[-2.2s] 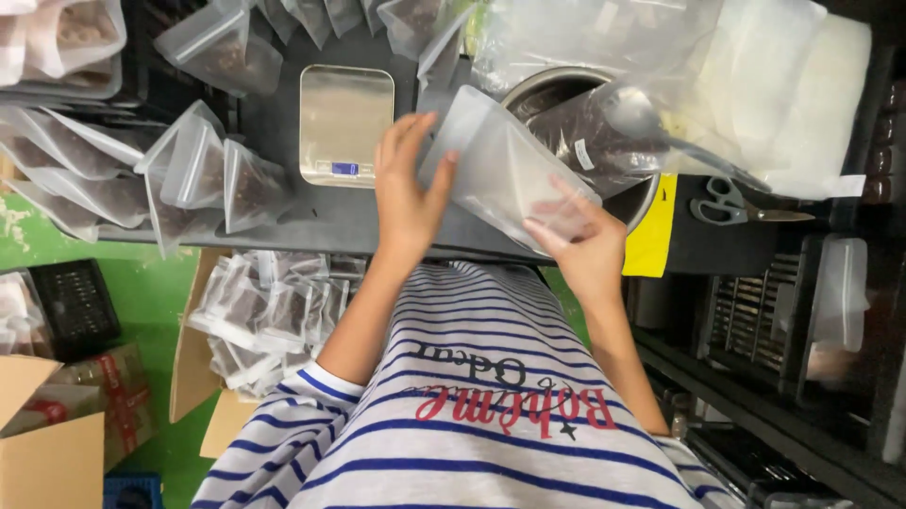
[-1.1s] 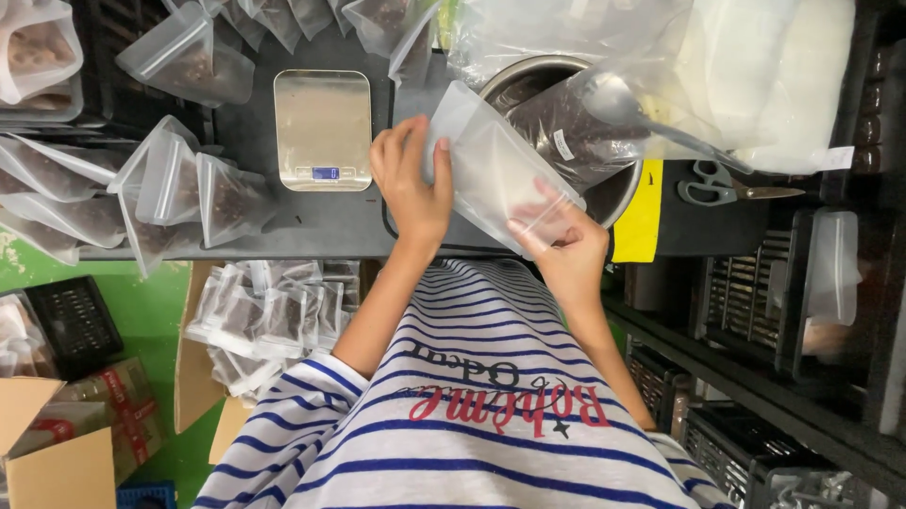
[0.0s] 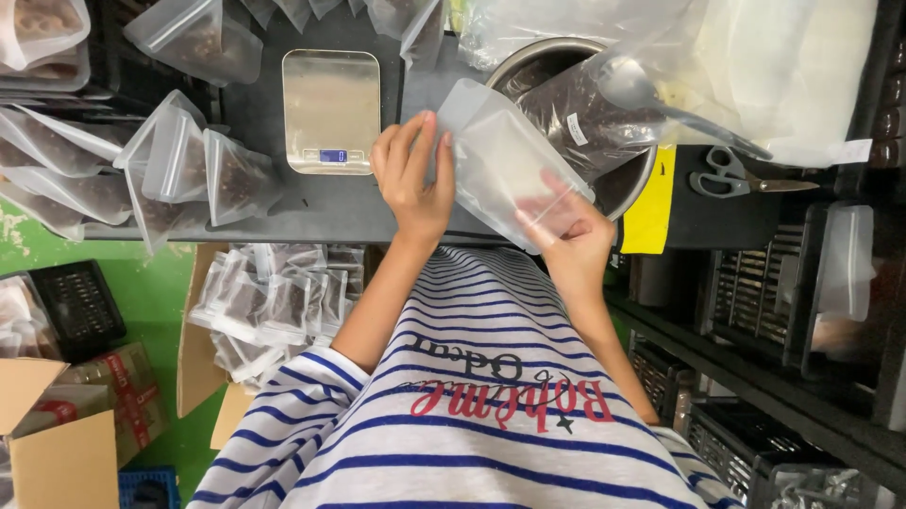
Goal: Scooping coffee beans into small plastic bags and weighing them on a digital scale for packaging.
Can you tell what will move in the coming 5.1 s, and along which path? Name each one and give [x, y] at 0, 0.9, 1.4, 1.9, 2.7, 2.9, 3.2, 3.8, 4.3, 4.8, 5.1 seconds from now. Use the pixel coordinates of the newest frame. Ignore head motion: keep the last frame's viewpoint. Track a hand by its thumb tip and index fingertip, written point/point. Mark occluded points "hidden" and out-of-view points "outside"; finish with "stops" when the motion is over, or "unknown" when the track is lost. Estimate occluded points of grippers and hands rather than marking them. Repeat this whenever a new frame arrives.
frosted zip pouch: [510, 164] [556, 187] [542, 182] [573, 178] [572, 178] [578, 136] [610, 104] [644, 99] [573, 167] [583, 160] [577, 150]
large metal spoon: [671, 110] [671, 110] [680, 107] [688, 99] [710, 118] [740, 107] [761, 99] [749, 70] [681, 105] [668, 135] [715, 112]
left hand: [442, 132]/[433, 117] [529, 246]/[565, 126] [556, 159]/[549, 138] [569, 134]/[566, 142] [570, 147]/[565, 138] [607, 161]/[569, 99] [621, 141]/[623, 56] [643, 141]/[638, 18] [594, 146]/[563, 129] [595, 114]/[549, 125] [604, 149]/[562, 118]
right hand: [507, 217]/[541, 175] [562, 228]/[577, 191] [705, 112]/[705, 137] [730, 122]/[731, 117] [732, 121]/[728, 112] [760, 112]/[764, 107] [791, 104]/[796, 99] [844, 103]/[823, 90] [735, 122]/[721, 113] [685, 142]/[685, 146] [732, 112]/[735, 111]

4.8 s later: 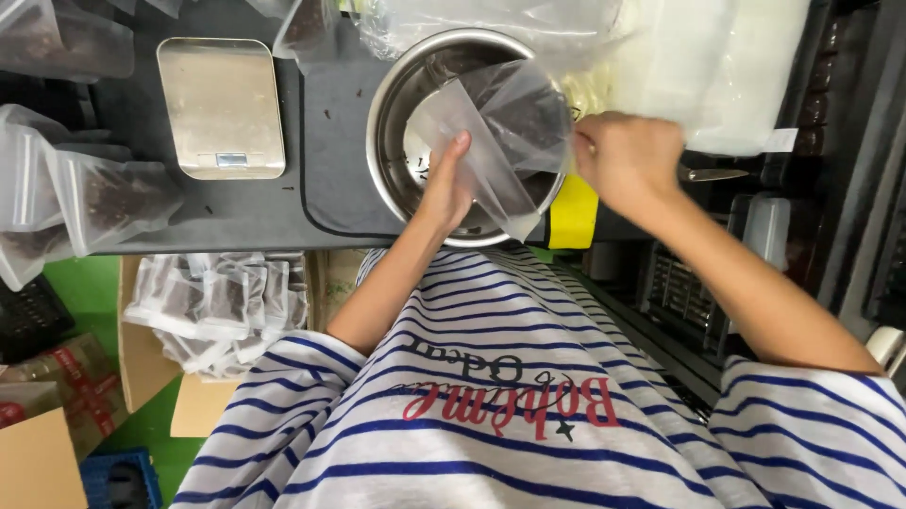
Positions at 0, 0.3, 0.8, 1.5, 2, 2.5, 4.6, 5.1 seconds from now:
frosted zip pouch: [478, 156] [467, 147] [485, 104] [484, 97] [491, 147] [486, 136] [167, 75] [177, 74]
large metal spoon: [566, 127] [609, 104] [665, 91] [702, 39] [587, 101] [627, 103] [674, 179] [541, 235]
left hand: [475, 110]/[449, 112] [487, 150]/[456, 108] [494, 140]/[486, 36] [510, 151]/[458, 30] [496, 140]/[483, 112] [519, 172]/[479, 83] [210, 87]/[43, 62] [208, 101]/[37, 58]
right hand: [584, 135]/[585, 138] [626, 104]/[631, 102] [694, 93]/[709, 86] [772, 142]/[781, 152] [632, 123]/[611, 134] [655, 106]/[658, 101] [729, 296]/[703, 276] [569, 253]/[571, 252]

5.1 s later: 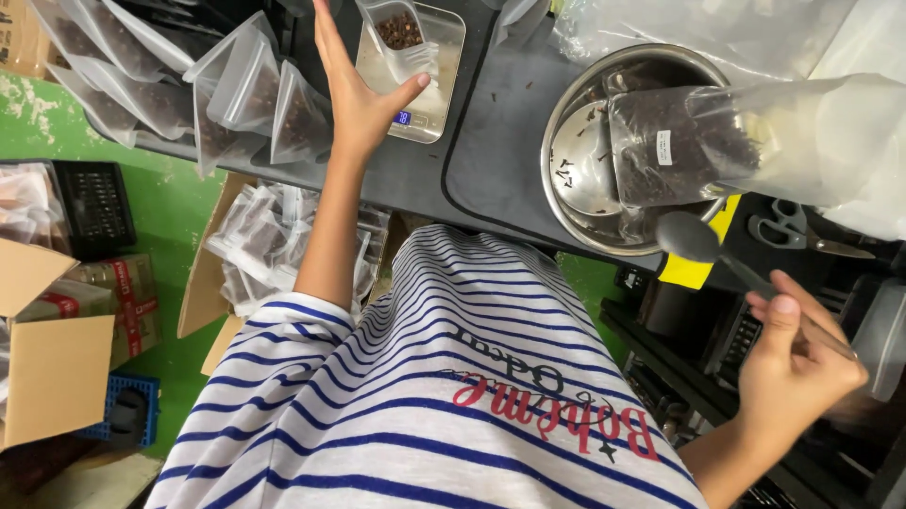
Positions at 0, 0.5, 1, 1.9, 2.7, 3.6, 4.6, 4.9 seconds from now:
frosted zip pouch: [401, 40] [401, 40] [401, 40] [401, 40] [401, 40] [401, 40] [519, 134] [522, 138]
large metal spoon: [739, 269] outside [785, 170] [888, 210] [514, 39] [819, 177] [594, 185] [654, 184]
left hand: [428, 73]/outside [444, 66]/[335, 1] [458, 151]/[360, 99] [470, 173]/[399, 110] [413, 200]/[332, 157] [422, 165]/[341, 115] [545, 174]/[534, 80] [541, 181]/[532, 75]
right hand: [789, 291]/[764, 292] outside [854, 172]/[823, 172] outside [571, 44]/[549, 36] [895, 217]/[866, 199] [642, 229]/[618, 222] [738, 213]/[703, 198]

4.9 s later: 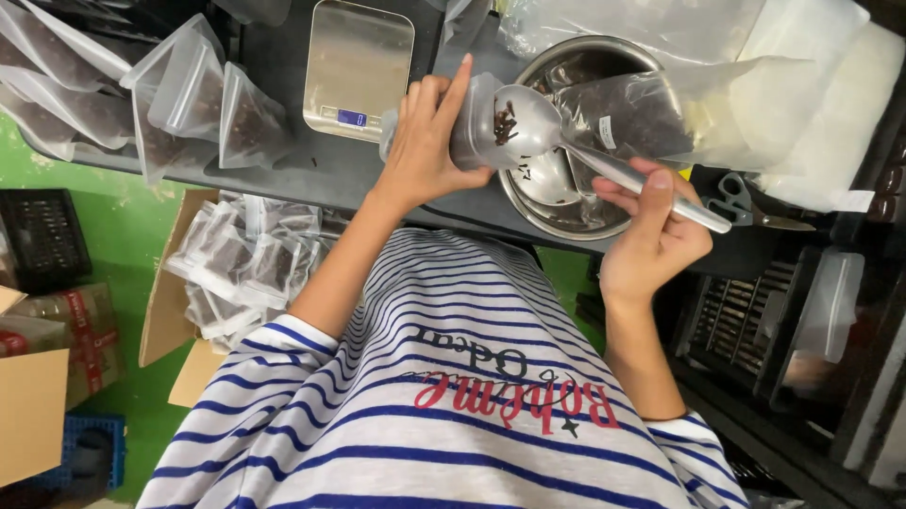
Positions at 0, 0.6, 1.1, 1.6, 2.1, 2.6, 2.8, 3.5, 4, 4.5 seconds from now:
frosted zip pouch: [464, 124] [376, 48] [345, 35] [345, 35] [345, 35] [368, 27] [410, 53] [516, 125] [539, 137] [533, 122]
large metal spoon: [587, 156] [800, 157] [879, 187] [820, 180] [762, 139] [758, 155] [783, 170] [750, 153] [820, 173] [778, 169]
left hand: [490, 168]/[467, 61] [409, 77]/outside [371, 64]/[240, 16] [346, 95]/[203, 39] [385, 54]/outside [372, 53]/[333, 12] [401, 75]/[375, 28] [497, 145]/[489, 86] [523, 158]/[525, 93] [514, 148]/[511, 78]
right hand: [664, 175]/[635, 166] [879, 226]/[863, 204] [891, 264]/[885, 236] [848, 240]/[849, 216] [803, 164]/[789, 153] [837, 191]/[807, 179] [860, 207]/[833, 192] [830, 179]/[798, 171] outside/[880, 211] [831, 262]/[824, 231]

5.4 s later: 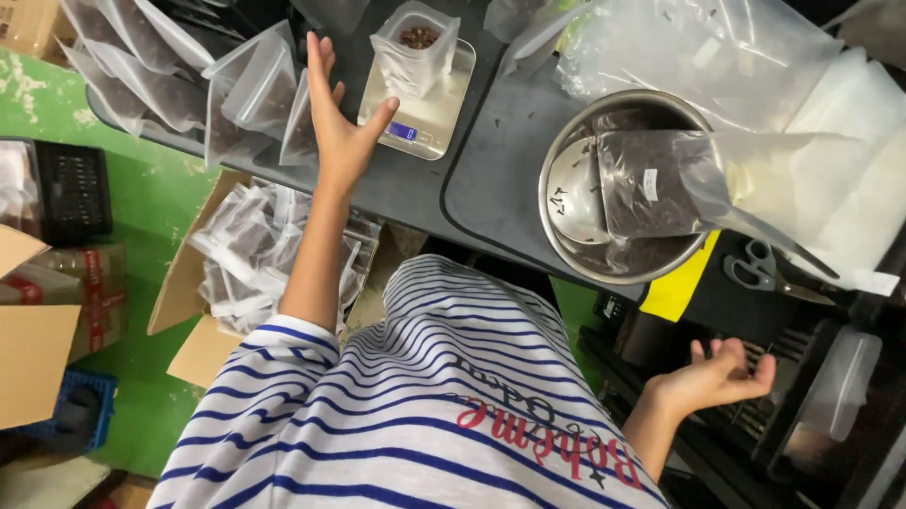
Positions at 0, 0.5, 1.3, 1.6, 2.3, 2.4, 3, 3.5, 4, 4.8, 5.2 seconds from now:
frosted zip pouch: [415, 51] [415, 51] [598, 193] [618, 217] [513, 274] [474, 282] [280, 312] [239, 313] hidden hidden hidden
left hand: [394, 96]/[312, 37] [422, 90]/[364, 17] [625, 205]/[622, 181] [640, 219]/[635, 211] [512, 273]/[509, 282] [464, 290]/[460, 295] [282, 318]/[277, 323] [260, 309]/[249, 320] [347, 297]/[319, 300] [456, 211]/[444, 191] [601, 183]/[618, 168]
right hand: [730, 357]/[764, 358] [670, 307]/[670, 298] [621, 205]/[638, 178] [648, 220]/[657, 225] [545, 275]/[561, 274] [503, 285]/[519, 281] [512, 272]/[504, 261] [523, 264]/[516, 252] [709, 294]/[698, 297] [826, 191]/[829, 188] [873, 188]/[870, 185]

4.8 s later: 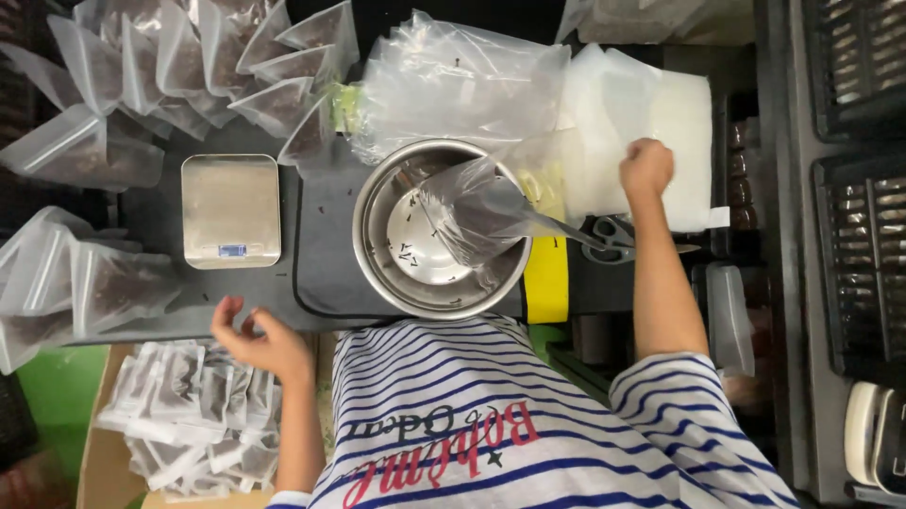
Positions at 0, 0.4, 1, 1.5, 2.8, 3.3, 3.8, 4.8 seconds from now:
frosted zip pouch: [630, 110] [618, 114] [473, 230] [371, 275] [345, 239] [371, 230] [376, 234] [377, 244]
left hand: [257, 309]/[227, 297] [342, 242]/[338, 227] [410, 252]/[410, 257] [415, 299]/[408, 304] [416, 288]/[409, 284] [301, 228]/[272, 212] [311, 229]/[288, 225] [302, 237]/[295, 241]
right hand: [629, 156]/[630, 153] [644, 144]/[638, 143] [539, 174]/[555, 147] [392, 326]/[387, 295] [414, 272]/[415, 250] [411, 280]/[427, 231] [413, 283]/[426, 235] [412, 288]/[421, 244]

